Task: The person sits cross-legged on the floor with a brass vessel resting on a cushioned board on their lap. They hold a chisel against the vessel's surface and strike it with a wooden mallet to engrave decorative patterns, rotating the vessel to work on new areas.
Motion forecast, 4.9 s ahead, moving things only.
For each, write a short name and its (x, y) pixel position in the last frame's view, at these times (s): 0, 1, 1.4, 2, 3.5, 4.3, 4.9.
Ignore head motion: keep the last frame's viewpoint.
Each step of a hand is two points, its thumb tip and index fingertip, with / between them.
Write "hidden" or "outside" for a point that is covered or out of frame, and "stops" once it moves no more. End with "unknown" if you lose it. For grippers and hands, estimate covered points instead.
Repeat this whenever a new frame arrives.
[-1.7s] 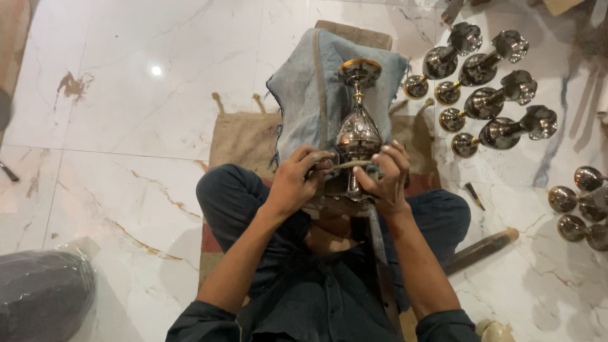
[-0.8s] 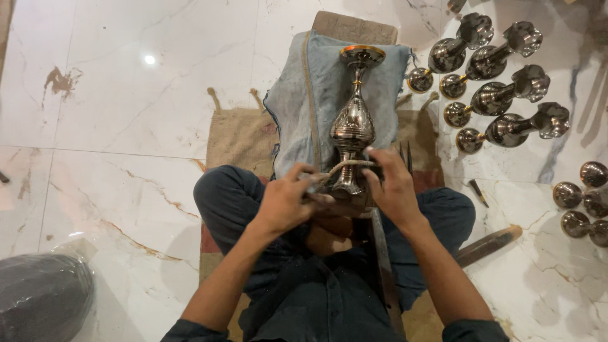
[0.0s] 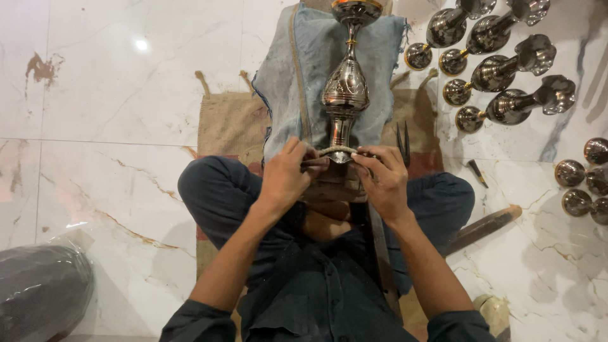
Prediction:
small metal chisel: (312, 163) (285, 157) (285, 157) (286, 157) (285, 151) (249, 117) (382, 70)
long flat wooden mallet stick: (384, 261) (384, 261) (384, 261) (384, 261) (384, 261) (384, 261) (534, 212)
left hand: (322, 166)/(312, 155) (295, 149)/(292, 148) (294, 150)/(293, 154) (296, 148)/(293, 149) (294, 146)/(290, 146) (264, 109)/(256, 108) (377, 90)/(385, 60)
right hand: (356, 165)/(355, 155) (371, 158)/(379, 143) (400, 140)/(386, 136) (422, 166)/(412, 159) (405, 143)/(381, 138) (382, 243)/(404, 211) (432, 213)/(460, 206)

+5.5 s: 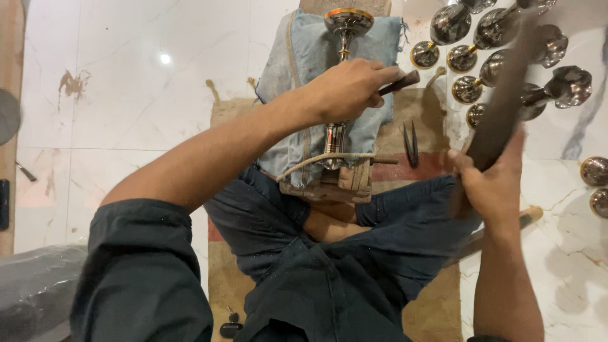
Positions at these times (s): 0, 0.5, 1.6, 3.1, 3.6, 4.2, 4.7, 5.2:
small metal chisel: (395, 85) (386, 90) (372, 84) (389, 84) (377, 92) (387, 87) (368, 94) (369, 80)
long flat wooden mallet stick: (502, 105) (455, 120) (500, 111) (532, 114) (539, 103) (564, 141) (553, 100) (557, 78)
left hand: (383, 102)/(406, 73) (379, 103)/(395, 80) (372, 105)/(387, 77) (377, 104)/(390, 76) (372, 111)/(377, 87) (379, 110)/(387, 77) (370, 114)/(372, 89) (371, 103)/(374, 71)
right hand: (458, 156)/(510, 110) (470, 162)/(500, 129) (485, 160)/(527, 110) (518, 158)/(539, 125) (531, 157)/(546, 130) (560, 164)/(561, 152) (553, 169)/(566, 139) (553, 143)/(589, 132)

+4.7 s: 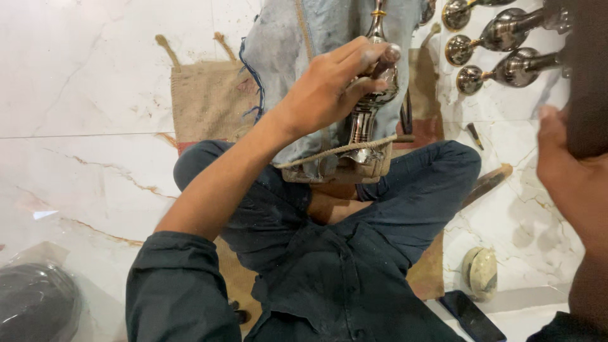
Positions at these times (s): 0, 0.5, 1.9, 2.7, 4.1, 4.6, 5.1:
small metal chisel: (384, 63) (384, 44) (362, 55) (338, 60) (385, 40) (380, 44) (370, 55)
long flat wooden mallet stick: (589, 76) outside (567, 39) (430, 48) (530, 80) (471, 55) (496, 59)
left hand: (384, 86)/(391, 56) (383, 73)/(392, 33) (372, 75)/(371, 55) (358, 76)/(353, 61) (371, 71)/(377, 41) (370, 69)/(376, 44) (369, 74)/(383, 40)
right hand: (545, 136)/(564, 108) (558, 114)/(589, 102) (544, 95)/(541, 48) (516, 95)/(466, 35) (441, 115)/(508, 69) (503, 113)/(522, 61) (511, 118)/(548, 58)

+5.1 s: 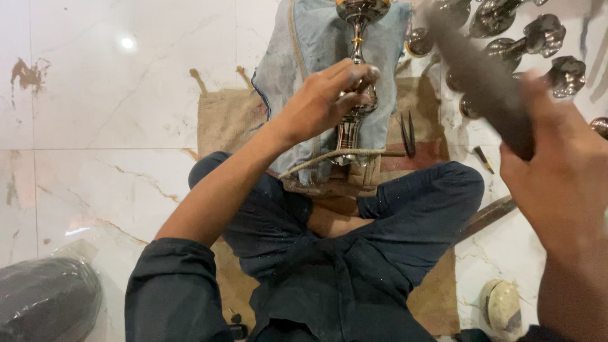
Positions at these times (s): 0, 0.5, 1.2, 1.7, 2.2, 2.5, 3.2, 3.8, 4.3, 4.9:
small metal chisel: (366, 81) (386, 74) (374, 70) (376, 81) (355, 91) (365, 73) (347, 85) (314, 41) (329, 24) (382, 75)
long flat wooden mallet stick: (482, 81) (542, 86) (585, 75) (568, 73) (452, 104) (580, 71) (445, 60) (454, 74) (401, 77) (479, 111)
left hand: (366, 98)/(376, 67) (378, 97)/(386, 67) (377, 96)/(381, 64) (375, 105)/(380, 77) (369, 103)/(364, 89) (371, 98)/(376, 66) (361, 105)/(355, 88) (331, 27)/(312, 10) (353, 31)/(341, 1) (367, 95)/(392, 62)
right hand: (505, 136)/(526, 77) (512, 133)/(525, 98) (530, 139)/(554, 141) (524, 125)/(600, 80) (530, 160)/(514, 107) (549, 128)/(559, 139) (511, 123)/(487, 60) (400, 122)/(434, 83) (368, 136)/(386, 98) (433, 159)/(486, 113)

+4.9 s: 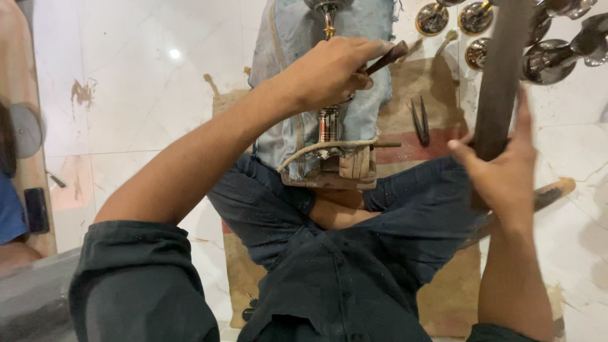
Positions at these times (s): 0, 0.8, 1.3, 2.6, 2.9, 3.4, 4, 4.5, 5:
small metal chisel: (382, 61) (370, 66) (360, 50) (360, 55) (378, 56) (366, 76) (382, 60) (363, 78) (369, 64)
long flat wooden mallet stick: (501, 90) (456, 101) (486, 93) (541, 84) (535, 151) (463, 96) (565, 129) (520, 79) (568, 154)
left hand: (368, 83)/(392, 45) (359, 87)/(367, 61) (359, 76)/(371, 37) (360, 76)/(366, 34) (370, 83)/(379, 51) (365, 93)/(372, 64) (375, 87)/(375, 61) (363, 95)/(364, 67) (372, 91)/(374, 59)
right hand: (449, 147)/(507, 91) (462, 140)/(476, 89) (460, 143)/(518, 91) (489, 147)/(564, 83) (498, 139)/(514, 127) (493, 178)/(509, 128) (504, 152)/(523, 132) (496, 163)/(525, 115) (515, 130)/(543, 112)

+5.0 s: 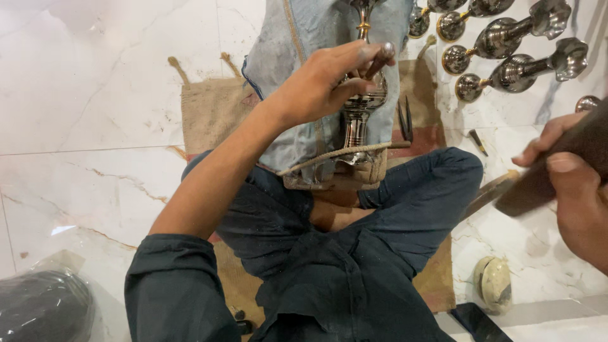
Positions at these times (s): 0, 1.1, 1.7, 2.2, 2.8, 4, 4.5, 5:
small metal chisel: (377, 63) (303, 24) (379, 55) (380, 63) (366, 46) (389, 51) (386, 70) (387, 54)
long flat wooden mallet stick: (565, 157) (428, 80) (484, 121) (493, 84) (491, 76) (565, 80) (566, 83) (570, 53)
left hand: (377, 90)/(384, 58) (320, 10)/outside (367, 87)/(389, 43) (364, 85)/(385, 53) (368, 73)/(378, 39) (378, 80)/(394, 44) (380, 92)/(391, 58) (383, 81)/(394, 45)
right hand: (523, 135)/(540, 119) (416, 105)/(423, 75) (410, 123)/(441, 88) (447, 119)/(479, 94) (467, 120)/(507, 90) (508, 111)/(580, 68) (508, 110)/(560, 77) (543, 114)/(574, 85)

